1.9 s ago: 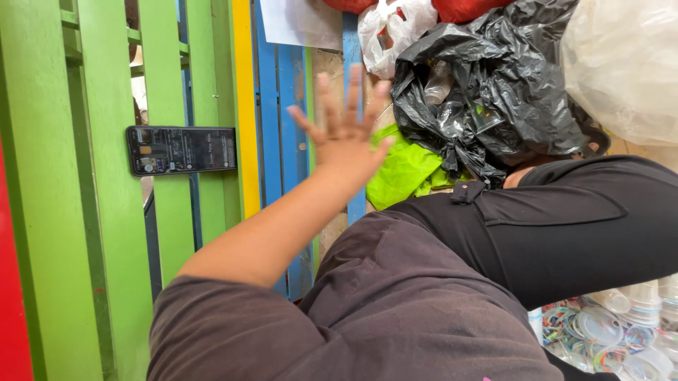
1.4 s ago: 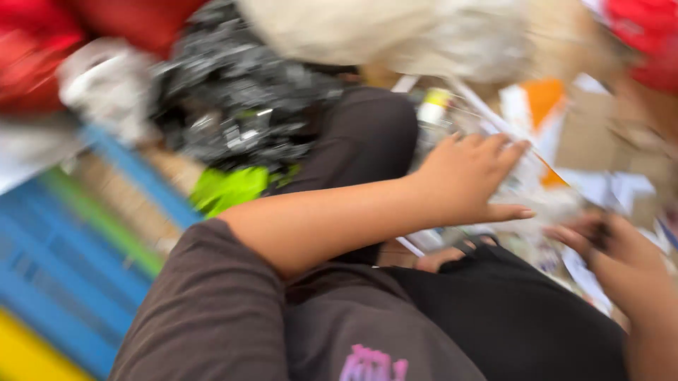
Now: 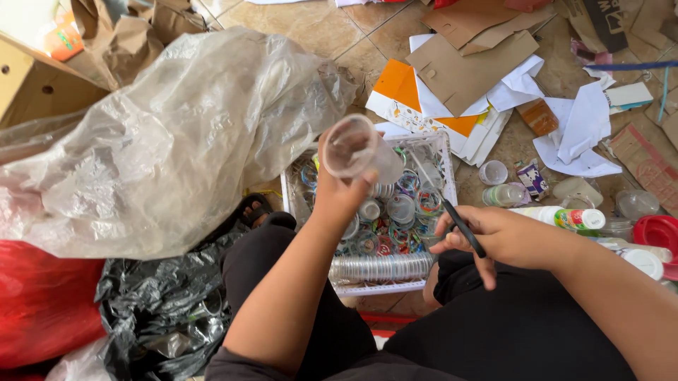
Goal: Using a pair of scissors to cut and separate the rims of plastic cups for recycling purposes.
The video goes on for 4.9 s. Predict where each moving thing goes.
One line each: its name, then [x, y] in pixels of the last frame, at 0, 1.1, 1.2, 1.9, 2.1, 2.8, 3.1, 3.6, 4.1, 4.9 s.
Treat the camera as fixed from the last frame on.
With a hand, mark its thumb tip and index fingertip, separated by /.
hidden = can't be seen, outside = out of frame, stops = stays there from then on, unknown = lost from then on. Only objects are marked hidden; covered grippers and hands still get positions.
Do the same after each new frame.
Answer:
clear plastic cup: [362, 153] [396, 159] [396, 160] [396, 161] [393, 161] [390, 165] [381, 169] [377, 199] [379, 179] [349, 170]
black and orange scissors: [449, 208] [446, 182] [445, 183] [441, 179] [442, 181] [443, 182] [445, 185] [470, 175] [447, 193] [399, 178]
left hand: [377, 174]/[350, 122] [405, 182]/[388, 129] [404, 182]/[389, 130] [411, 181]/[387, 132] [410, 182]/[387, 134] [410, 187]/[388, 135] [401, 200]/[388, 146] [374, 229]/[392, 193] [391, 211]/[386, 164] [367, 203]/[357, 150]
right hand: [451, 238]/[442, 236] [466, 224]/[482, 197] [465, 224]/[483, 198] [459, 220]/[480, 193] [466, 215]/[480, 193] [468, 219]/[480, 191] [477, 214]/[483, 184] [499, 189]/[510, 174] [469, 236]/[489, 209] [419, 210]/[436, 186]

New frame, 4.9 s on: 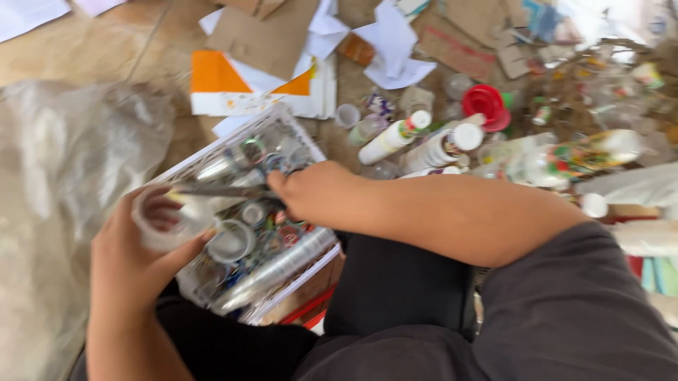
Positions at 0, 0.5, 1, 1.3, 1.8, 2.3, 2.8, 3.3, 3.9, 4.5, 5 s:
clear plastic cup: [169, 217] [170, 226] [214, 208] [225, 207] [229, 206] [231, 216] [233, 261] [242, 210] [253, 224] [269, 235] [266, 238]
black and orange scissors: [249, 192] [248, 194] [289, 188] [298, 187] [306, 188] [315, 185] [322, 182] [303, 195] [305, 197] [318, 204] [320, 204]
left hand: [210, 240]/[170, 191] [203, 249]/[167, 203] [249, 229]/[206, 185] [256, 229]/[215, 183] [257, 229]/[215, 182] [253, 246]/[235, 200] [224, 302]/[248, 250] [274, 239]/[234, 186] [277, 242]/[240, 196] [280, 265]/[262, 210] [279, 267]/[262, 210]
right hand: [286, 212]/[290, 182] [286, 207]/[291, 185] [332, 205]/[331, 189] [341, 206]/[342, 180] [342, 205]/[350, 184] [359, 192]/[352, 172] [360, 183]/[352, 165] [339, 223]/[341, 186] [339, 221]/[345, 187] [360, 211]/[345, 179] [366, 215]/[351, 187]

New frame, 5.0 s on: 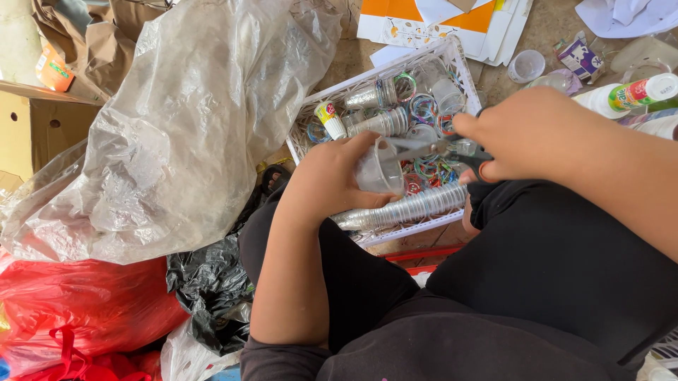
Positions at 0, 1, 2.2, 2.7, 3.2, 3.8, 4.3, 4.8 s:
clear plastic cup: [378, 169] [371, 181] hidden hidden hidden hidden hidden [354, 181]
black and orange scissors: [441, 146] [436, 155] hidden hidden hidden hidden hidden [379, 117]
left hand: [386, 202]/[379, 140] [372, 219]/[379, 164] outside outside outside [211, 369]/outside [215, 334]/[168, 337] [327, 252]/[246, 184]

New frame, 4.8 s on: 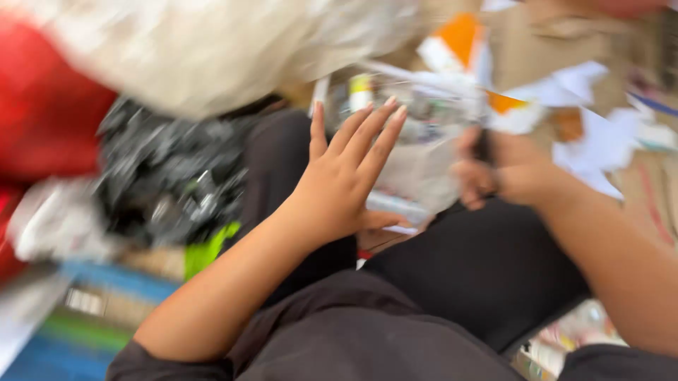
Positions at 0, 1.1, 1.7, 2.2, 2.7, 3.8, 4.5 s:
clear plastic cup: [418, 178] [397, 168] [341, 165] [436, 203] [428, 222] [451, 155] [448, 156]
black and orange scissors: [483, 138] [435, 122] [434, 134] [506, 183] [514, 186] [488, 181] [487, 174]
left hand: [403, 222]/[398, 116] [396, 194]/[394, 141] [337, 199]/[354, 159] [425, 245]/[440, 203] [414, 253]/[437, 219] [456, 170]/[449, 123] [458, 171]/[446, 118]
right hand: [472, 170]/[476, 156] [446, 170]/[449, 151] [452, 186]/[441, 175] [475, 213]/[479, 223] [479, 203]/[482, 211] [467, 220]/[498, 203] [466, 212]/[517, 188]

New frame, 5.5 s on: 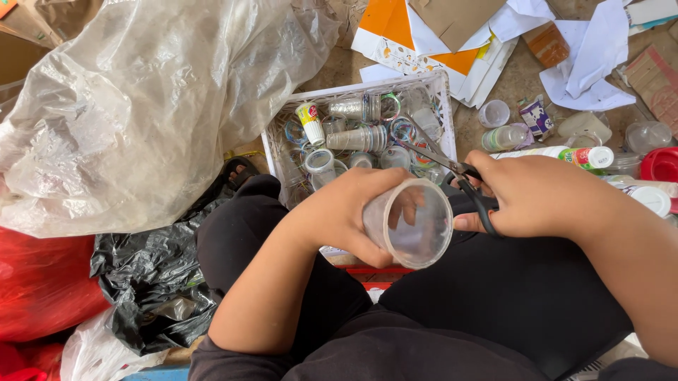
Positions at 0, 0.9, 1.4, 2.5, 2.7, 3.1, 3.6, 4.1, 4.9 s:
clear plastic cup: [409, 222] [388, 168] [412, 179] [423, 156] [421, 157] [403, 152] [411, 196] [411, 194] [408, 164]
black and orange scissors: [456, 168] [431, 199] [487, 165] [470, 118] [464, 117] [513, 131] [443, 167] [429, 169] [460, 151]
left hand: [386, 257]/[407, 207] [396, 220]/[409, 150] [412, 229]/[427, 160] [444, 177]/[440, 131] [442, 182]/[432, 131] [418, 182]/[395, 118] [407, 242]/[425, 171] [409, 234]/[422, 159] [432, 203]/[417, 122]
right hand: [460, 230]/[484, 185] [456, 203]/[429, 180] [458, 173]/[470, 218] [459, 172]/[446, 179] [454, 171]/[459, 189] [487, 150]/[486, 165] [451, 181]/[472, 174] [447, 178]/[449, 162] [466, 171]/[468, 174]

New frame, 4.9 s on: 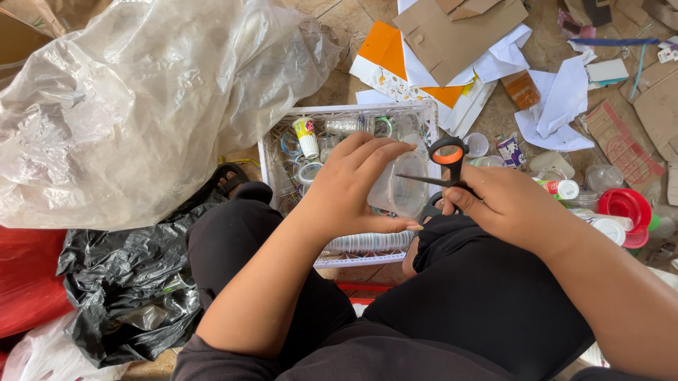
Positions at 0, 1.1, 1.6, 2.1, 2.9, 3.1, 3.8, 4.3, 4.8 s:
clear plastic cup: [398, 184] [324, 204] [411, 216] [420, 222] [429, 238] [414, 217] [377, 179] [391, 183] [416, 192]
black and orange scissors: [445, 175] [369, 167] [403, 153] [389, 142] [419, 141] [453, 120] [451, 122] [445, 130] [458, 124]
left hand: [419, 223]/[409, 145] [335, 235]/[347, 153] [416, 270]/[413, 187] [436, 259]/[424, 184] [442, 265]/[440, 199] [437, 248]/[408, 184] [382, 166]/[376, 147] [383, 148]/[381, 146] [388, 147]/[390, 158]
right hand: [450, 194]/[451, 197] [394, 174]/[389, 165] [413, 155]/[398, 123] [406, 165]/[409, 126] [425, 160]/[407, 151] [447, 144]/[436, 127] [427, 165]/[421, 127] [419, 157]/[421, 157] [433, 146]/[430, 157]

